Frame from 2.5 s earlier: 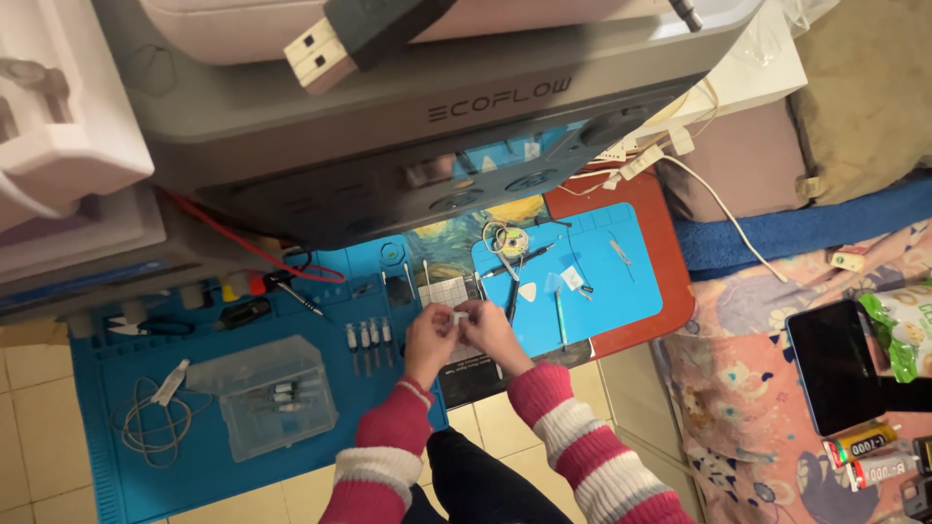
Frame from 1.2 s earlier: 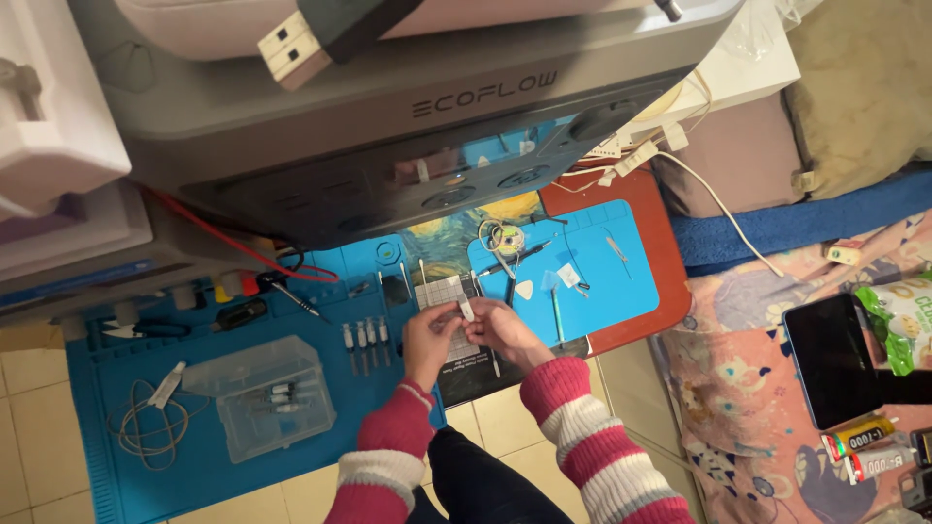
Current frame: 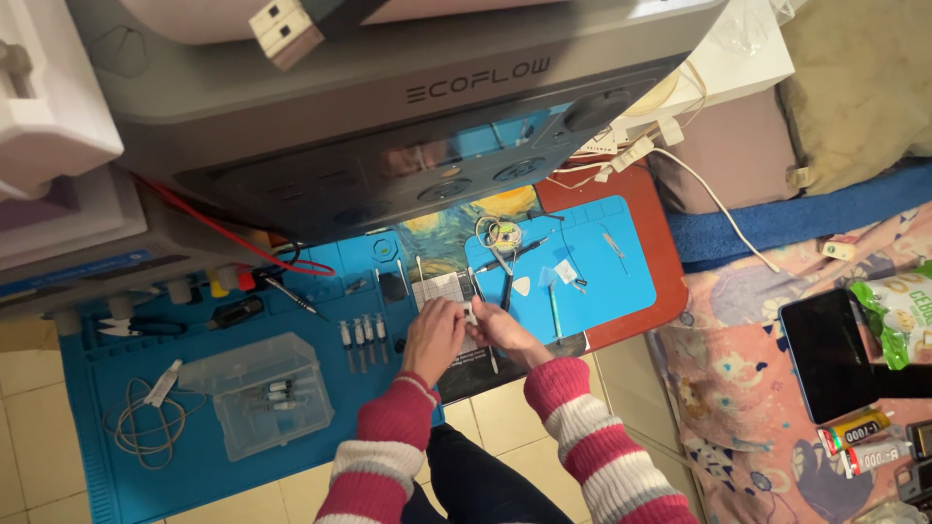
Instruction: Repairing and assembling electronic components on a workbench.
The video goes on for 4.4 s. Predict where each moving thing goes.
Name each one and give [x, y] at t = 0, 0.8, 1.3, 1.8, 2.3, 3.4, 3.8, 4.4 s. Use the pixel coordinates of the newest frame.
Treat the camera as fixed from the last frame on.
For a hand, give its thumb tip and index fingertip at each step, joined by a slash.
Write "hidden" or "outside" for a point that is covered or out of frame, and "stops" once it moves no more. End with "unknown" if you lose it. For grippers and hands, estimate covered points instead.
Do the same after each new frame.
small white plastic housing: [470, 313] [473, 304] [475, 308] [475, 305] [480, 302] [507, 313] [507, 314] [519, 316]
left hand: [462, 320]/[458, 319] [465, 313]/[464, 306] [463, 314]/[461, 315] [477, 317]/[475, 306] [464, 317]/[460, 317] [416, 331]/[420, 322] [433, 319]/[430, 313] [443, 287]/[441, 285]
right hand: [473, 294]/[466, 320] [478, 289]/[469, 312] [484, 289]/[480, 315] [482, 291]/[467, 315] [490, 290]/[474, 313] [519, 305]/[500, 320] [517, 305]/[498, 322] [531, 308]/[510, 323]

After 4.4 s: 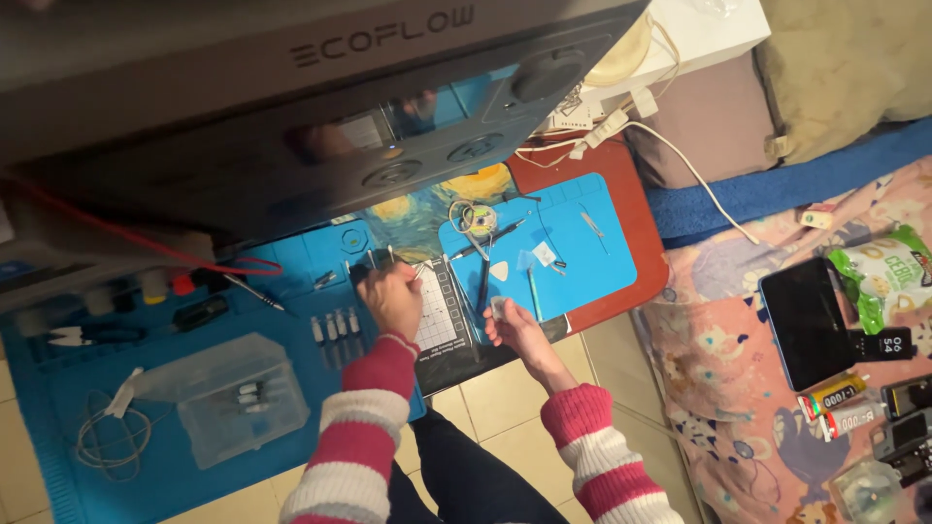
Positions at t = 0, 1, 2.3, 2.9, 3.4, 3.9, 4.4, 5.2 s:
small white plastic housing: [497, 307] [489, 305] [338, 407] hidden hidden hidden hidden [350, 385]
thin teal stick tool: [533, 293] [533, 293] [533, 293] [533, 293] [533, 293] [534, 290] [311, 401] hidden
left hand: [417, 280]/[415, 279] [377, 291]/[380, 283] [266, 456]/[264, 438] [334, 408]/[332, 398] [419, 345]/[416, 342] [414, 345]/[410, 346] [274, 429]/[280, 426] [151, 466]/[157, 462]
right hand: [509, 297]/[488, 314] [503, 292]/[471, 305] [337, 417]/[344, 408] [369, 375]/[383, 370] [535, 302]/[540, 302] [528, 306]/[538, 305] [334, 403]/[334, 393] [247, 419]/[246, 417]

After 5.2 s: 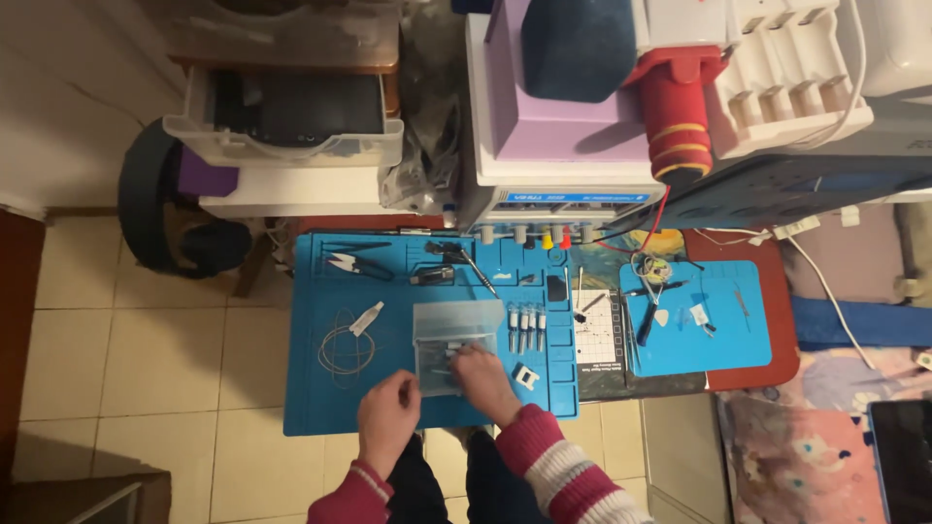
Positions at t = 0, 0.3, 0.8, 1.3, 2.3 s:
yellow solder wire spool: [655, 271] [655, 271] [655, 271] [664, 257] [535, 359]
left hand: [412, 383]/[412, 382] [430, 376]/[429, 376] [545, 368]/[545, 365] [555, 375]/[554, 375] [525, 337]/[517, 335]
right hand: [458, 375]/[458, 374] [458, 378]/[457, 369] [608, 351]/[606, 350] [650, 269]/[666, 250] [549, 333]/[527, 335]

